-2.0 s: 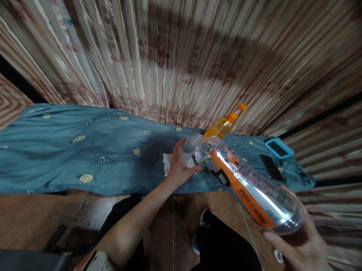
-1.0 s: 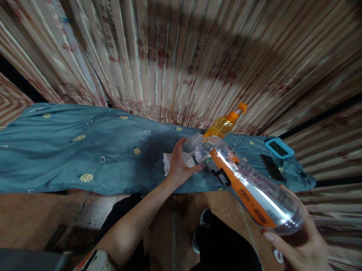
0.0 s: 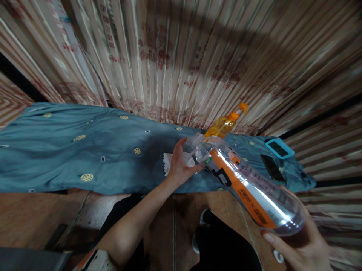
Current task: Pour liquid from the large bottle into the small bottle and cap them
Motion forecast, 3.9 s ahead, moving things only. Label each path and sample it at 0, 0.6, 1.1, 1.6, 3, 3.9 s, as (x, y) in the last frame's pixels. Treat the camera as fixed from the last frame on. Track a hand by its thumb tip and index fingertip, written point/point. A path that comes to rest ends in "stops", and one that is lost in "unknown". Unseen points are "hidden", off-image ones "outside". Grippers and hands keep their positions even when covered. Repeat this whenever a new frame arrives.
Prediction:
right hand: (257, 226)/(280, 192) (256, 226)/(278, 192) (257, 223)/(277, 191) (257, 223)/(277, 192) (254, 220)/(274, 189) (254, 220)/(273, 189)

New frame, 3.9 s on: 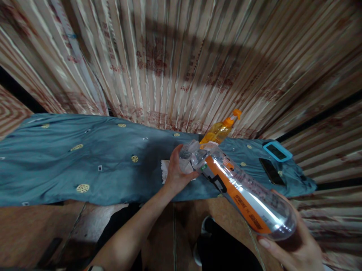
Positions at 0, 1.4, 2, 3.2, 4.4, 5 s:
right hand: (254, 229)/(272, 195) (253, 232)/(275, 196) (254, 231)/(275, 196) (256, 233)/(277, 197) (256, 234)/(279, 198) (255, 236)/(278, 199)

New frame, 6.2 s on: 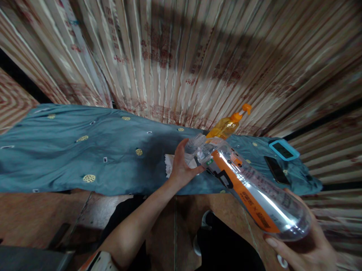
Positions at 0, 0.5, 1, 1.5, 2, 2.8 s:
large clear bottle with orange label: (257, 193) (257, 193) (258, 193) (256, 192) (251, 192) (248, 193)
right hand: (259, 229)/(285, 195) (261, 231)/(285, 197) (260, 229)/(287, 195) (262, 227)/(284, 195) (255, 224)/(278, 192) (255, 221)/(272, 191)

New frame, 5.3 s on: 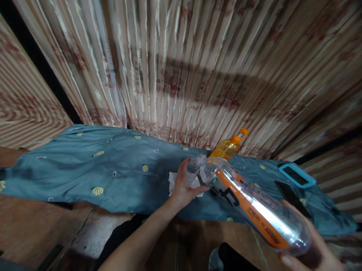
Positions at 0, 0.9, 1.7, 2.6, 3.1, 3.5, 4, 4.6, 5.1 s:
large clear bottle with orange label: (259, 209) (260, 207) (260, 208) (263, 208) (264, 209) (265, 209) stops
right hand: (276, 240)/(282, 207) (277, 249)/(286, 205) (276, 249)/(285, 206) (277, 252)/(286, 210) (279, 253)/(289, 212) (280, 257)/(290, 212) (282, 257)/(292, 214) (279, 257)/(291, 213) (279, 257)/(291, 213)

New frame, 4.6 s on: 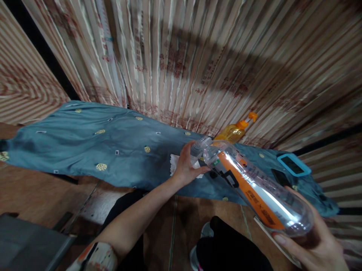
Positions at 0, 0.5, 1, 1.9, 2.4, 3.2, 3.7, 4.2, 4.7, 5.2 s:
right hand: (269, 228)/(285, 194) (269, 228)/(285, 194) (268, 228)/(285, 194) (268, 227)/(286, 194) (268, 225)/(286, 194) (271, 224)/(287, 194) (270, 226)/(287, 194) (267, 225)/(286, 194) (270, 221)/(287, 193) (269, 221)/(287, 194)

